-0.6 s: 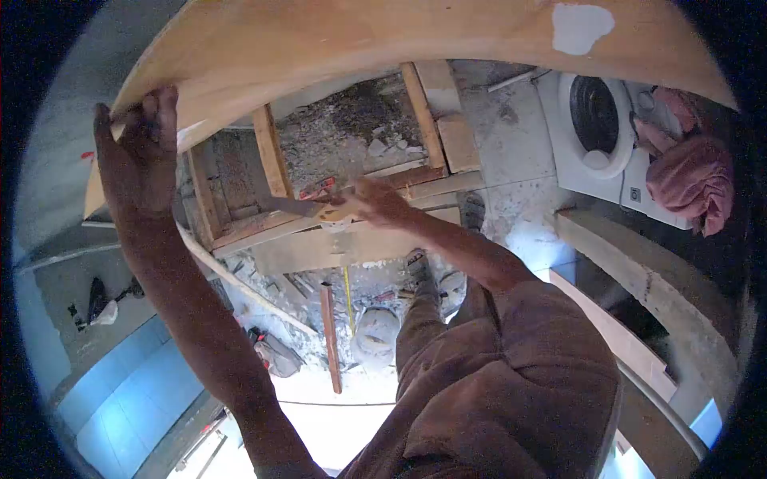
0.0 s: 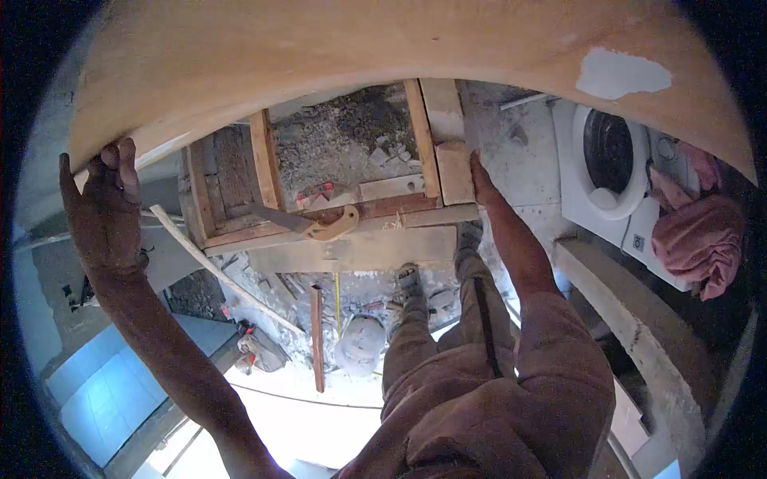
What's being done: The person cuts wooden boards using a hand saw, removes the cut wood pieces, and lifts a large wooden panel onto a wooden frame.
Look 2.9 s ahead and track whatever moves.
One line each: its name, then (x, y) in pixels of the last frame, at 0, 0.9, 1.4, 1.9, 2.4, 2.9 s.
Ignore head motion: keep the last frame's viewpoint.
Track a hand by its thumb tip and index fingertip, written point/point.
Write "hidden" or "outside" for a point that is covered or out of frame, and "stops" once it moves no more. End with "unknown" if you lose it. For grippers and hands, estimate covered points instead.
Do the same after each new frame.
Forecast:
large plywood panel: (401, 42) (343, 22) (338, 40) (356, 39) (392, 35) (340, 57)
left hand: (114, 151)/(113, 135) (71, 151)/(101, 134) (74, 146)/(104, 124) (127, 147)/(108, 120) (124, 132)/(132, 102) (112, 83)/(143, 64)
right hand: (477, 158)/(472, 156) (510, 130)/(499, 133) (501, 142)/(491, 145) (489, 148)/(473, 154) (494, 293)/(496, 293) (503, 304)/(506, 297)

